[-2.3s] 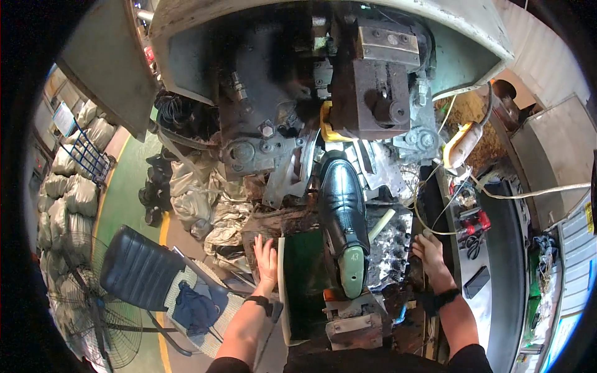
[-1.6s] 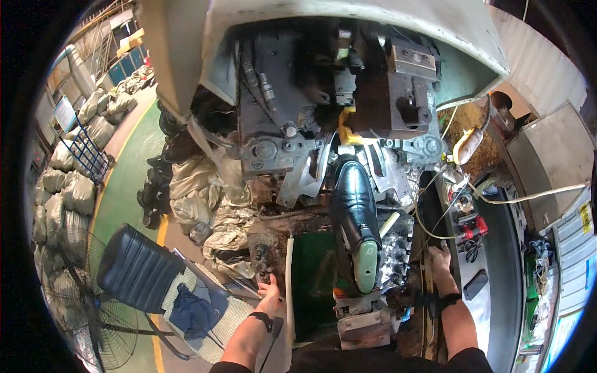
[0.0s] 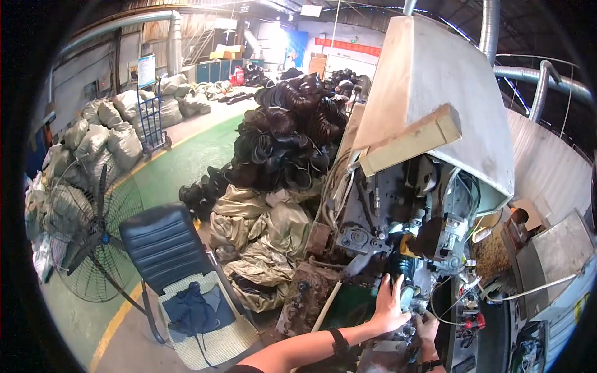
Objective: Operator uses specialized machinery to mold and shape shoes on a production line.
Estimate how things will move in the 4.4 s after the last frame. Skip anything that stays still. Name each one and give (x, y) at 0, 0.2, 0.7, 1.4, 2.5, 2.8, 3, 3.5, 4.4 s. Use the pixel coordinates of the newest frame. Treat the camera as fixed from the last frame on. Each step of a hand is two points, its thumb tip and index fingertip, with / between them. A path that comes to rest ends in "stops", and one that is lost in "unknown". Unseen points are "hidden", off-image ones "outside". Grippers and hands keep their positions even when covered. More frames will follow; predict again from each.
black leather shoe on green last: (403, 275) (403, 276) (402, 275) (401, 276) (410, 291) (410, 291) (410, 291) (409, 281) (444, 372)
left hand: (408, 311)/(401, 275) (408, 310)/(399, 274) (409, 312)/(400, 275) (409, 311)/(400, 275) (381, 287)/(381, 281) (376, 292)/(377, 290) (368, 290)/(369, 283) (366, 293)/(369, 291) (457, 336)/(467, 330)
right hand: (417, 316)/(422, 310) (417, 315)/(421, 311) (420, 316)/(423, 310) (420, 315)/(423, 310) (415, 312)/(417, 307) (410, 316)/(420, 304) (373, 316)/(422, 287) (386, 305)/(427, 285) outside

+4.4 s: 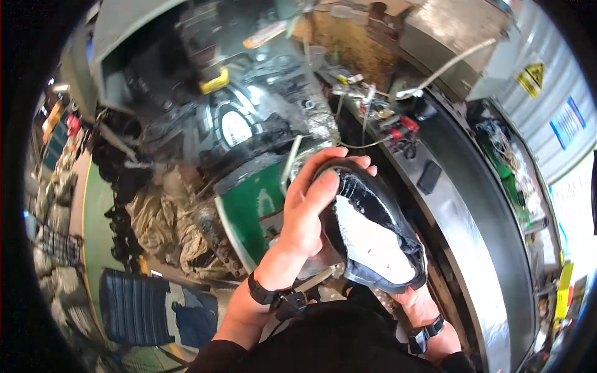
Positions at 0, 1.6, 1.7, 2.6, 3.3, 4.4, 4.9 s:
black leather shoe on green last: (371, 227) (537, 274) (537, 274) (537, 274) hidden hidden hidden
black leather shoe upper: hidden (454, 117) (454, 117) (478, 213) (482, 245) (449, 234) (438, 238)
green shoe last: hidden (448, 103) (448, 103) hidden (456, 140) hidden hidden
left hand: (330, 171)/(349, 151) (440, 186)/(439, 182) (440, 174)/(440, 171) (409, 110)/(403, 100) (438, 133)/(441, 123) (464, 206)/(459, 211) (453, 209)/(446, 213)
right hand: (416, 233)/(386, 230) (444, 266)/(455, 252) (446, 266)/(457, 252) (477, 219)/(480, 233) (479, 268)/(475, 271) (450, 263)/(464, 247) (439, 269)/(466, 258)

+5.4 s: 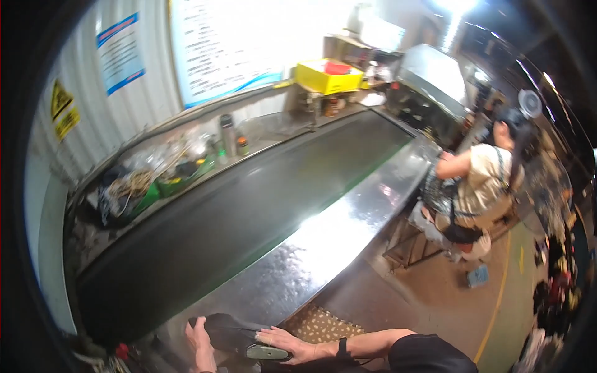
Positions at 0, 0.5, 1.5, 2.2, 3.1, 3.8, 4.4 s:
black leather shoe upper: (238, 338) outside hidden hidden hidden hidden hidden
green shoe last: (265, 352) outside hidden hidden hidden hidden hidden
left hand: (200, 320)/(197, 317) outside unknown
right hand: (276, 360)/(258, 338) outside unknown

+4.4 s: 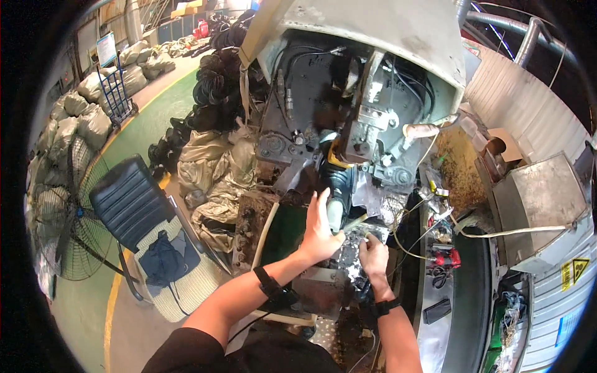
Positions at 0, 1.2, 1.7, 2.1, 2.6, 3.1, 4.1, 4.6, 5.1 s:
black leather shoe upper: (337, 191) (333, 192) (334, 192) (335, 197) (334, 202) (335, 199) outside hidden hidden
green shoe last: (334, 214) (328, 214) (329, 214) (327, 223) (330, 226) (349, 217) outside hidden hidden
left hand: (339, 231)/(324, 191) (333, 230)/(319, 190) (334, 230)/(319, 190) (327, 217)/(316, 192) (312, 209)/(312, 208) (301, 209)/(303, 204) (417, 331)/(418, 328) (385, 326)/(386, 321) (407, 357)/(407, 353)
right hand: (363, 240)/(366, 237) (363, 238)/(362, 232) (365, 239)/(365, 233) (366, 238)/(365, 235) (338, 238)/(369, 215) (331, 233)/(374, 207) outside outside outside

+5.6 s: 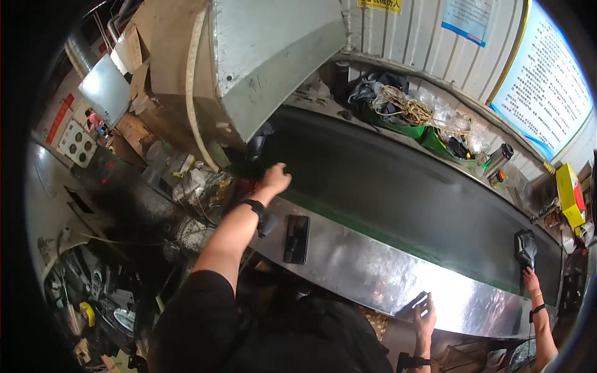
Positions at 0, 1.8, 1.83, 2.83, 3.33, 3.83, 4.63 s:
black leather shoe upper: (258, 145) (422, 244) (425, 250) (445, 307) (396, 289) (384, 294) (300, 317)
green shoe last: hidden hidden hidden (391, 277) (395, 321) (391, 325) (321, 372)
left hand: (290, 176)/(285, 164) (287, 147)/(274, 140) (286, 147)/(273, 140) (393, 332)/(393, 325) (398, 236)/(391, 240) (389, 257)/(373, 250) (259, 284)/(249, 267)
right hand: (418, 306)/(430, 294) (434, 277)/(437, 271) (436, 282)/(438, 276) (462, 340)/(458, 329) (374, 328)/(416, 325) (379, 331)/(411, 314) (311, 319)/(314, 296)

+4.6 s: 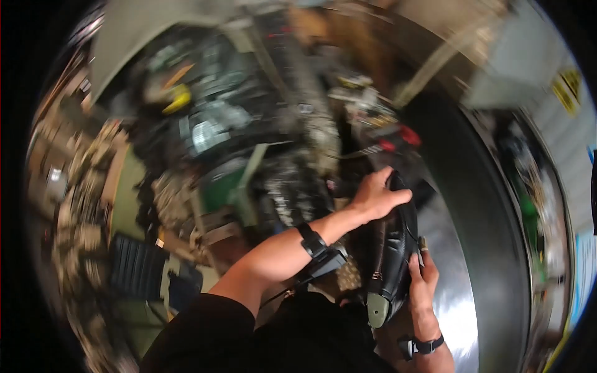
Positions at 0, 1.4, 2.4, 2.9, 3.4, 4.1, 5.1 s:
black leather shoe upper: (394, 250) (216, 158) (217, 158) (217, 158) (217, 158) (217, 158) (208, 159)
green shoe last: (377, 309) (206, 183) (198, 181) (198, 181) (198, 181) (198, 181) (201, 174)
left hand: (408, 194)/(400, 178) (209, 171)/(217, 167) (187, 204)/(190, 204) (212, 231)/(214, 231) (215, 244)/(218, 237) (206, 184)/(190, 167) (226, 181)/(196, 160)
right hand: (411, 255)/(417, 242) (239, 156)/(243, 151) (296, 159)/(308, 155) (317, 183)/(324, 178) (329, 185)/(335, 180) (266, 184)/(267, 171) (263, 179)/(263, 171)

